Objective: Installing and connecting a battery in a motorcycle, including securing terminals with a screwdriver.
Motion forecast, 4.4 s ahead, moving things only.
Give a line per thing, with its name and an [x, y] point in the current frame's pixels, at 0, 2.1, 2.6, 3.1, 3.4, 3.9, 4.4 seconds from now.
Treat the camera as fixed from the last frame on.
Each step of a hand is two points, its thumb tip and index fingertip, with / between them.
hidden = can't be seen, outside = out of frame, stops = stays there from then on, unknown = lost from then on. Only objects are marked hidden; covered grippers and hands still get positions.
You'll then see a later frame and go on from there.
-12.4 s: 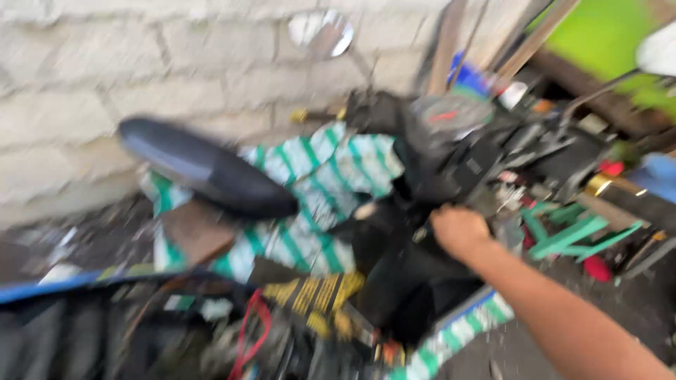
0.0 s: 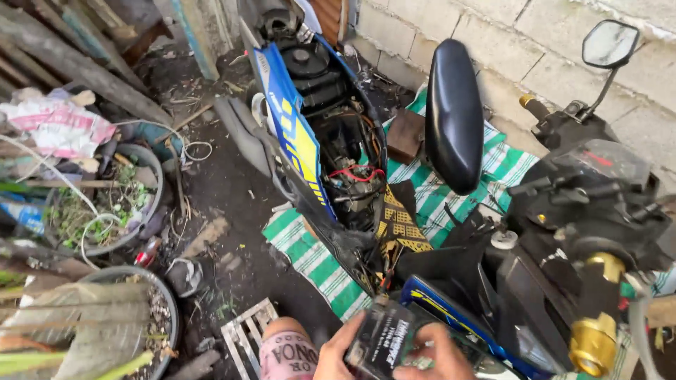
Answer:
black motorcycle battery: [382, 340] hidden hidden [321, 231] [323, 229] [328, 240] [326, 240]
thin black battery cable: hidden [339, 176] [351, 153] [355, 169] [347, 188] [358, 182] [355, 183]
right hand: [401, 365]/[420, 325] [343, 185]/[344, 180] [358, 161]/[362, 160] [366, 173]/[363, 175] [347, 190]/[347, 182] [364, 190]/[362, 179] [358, 188]/[358, 182]

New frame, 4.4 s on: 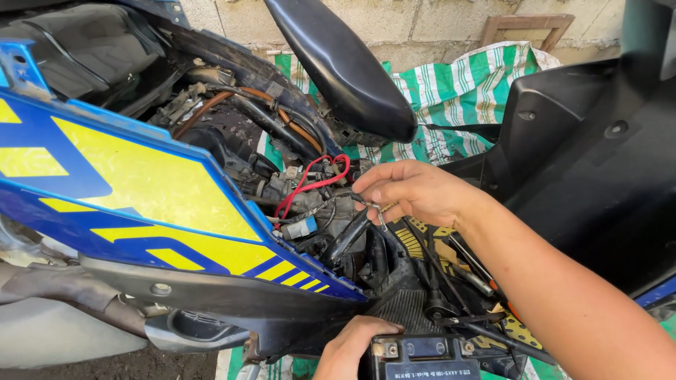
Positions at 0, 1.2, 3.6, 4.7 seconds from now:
black motorcycle battery: [425, 361] outside hidden [402, 355]
red battery cable with terminal cap: [315, 183] [315, 183] [410, 238] [399, 228]
thin black battery cable: [354, 197] [351, 246] hidden hidden
left hand: [411, 368]/[403, 328] outside/[410, 348] unknown
right hand: [370, 197]/[356, 192] [372, 258]/[360, 250] [507, 266]/[475, 238] [479, 295]/[458, 258]

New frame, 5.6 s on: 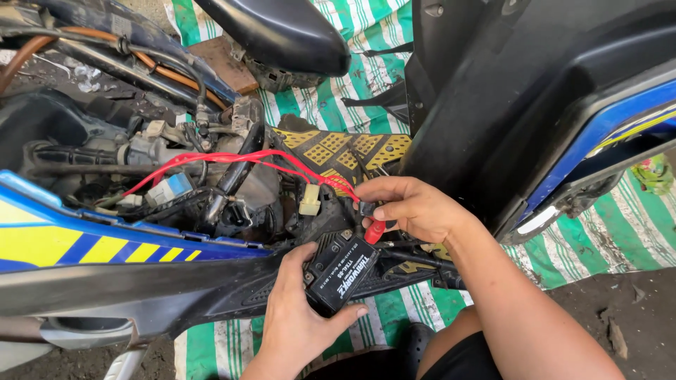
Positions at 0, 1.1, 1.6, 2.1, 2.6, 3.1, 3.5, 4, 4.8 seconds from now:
red battery cable with terminal cap: [277, 161] [253, 147] [246, 146] [254, 144] [244, 150] [246, 146] [246, 147] [243, 132] [246, 131]
orange and black screwdriver: hidden hidden [450, 222] [450, 222] [450, 222] [450, 222] [450, 222] [378, 206] [377, 197]
left hand: [361, 307]/[312, 246] [368, 226]/[352, 207] [362, 232]/[349, 205] [365, 225]/[357, 201] [356, 233]/[350, 207] [349, 205]/[342, 188] [337, 212]/[340, 198] [334, 204]/[342, 194] [335, 198]/[342, 186]
right hand: [376, 215]/[357, 197] [361, 229]/[360, 226] [350, 218]/[350, 213] [354, 219]/[360, 218] [355, 215]/[353, 223] [400, 182]/[391, 174] [416, 216]/[425, 192] [429, 201]/[437, 190] [426, 209]/[440, 203]

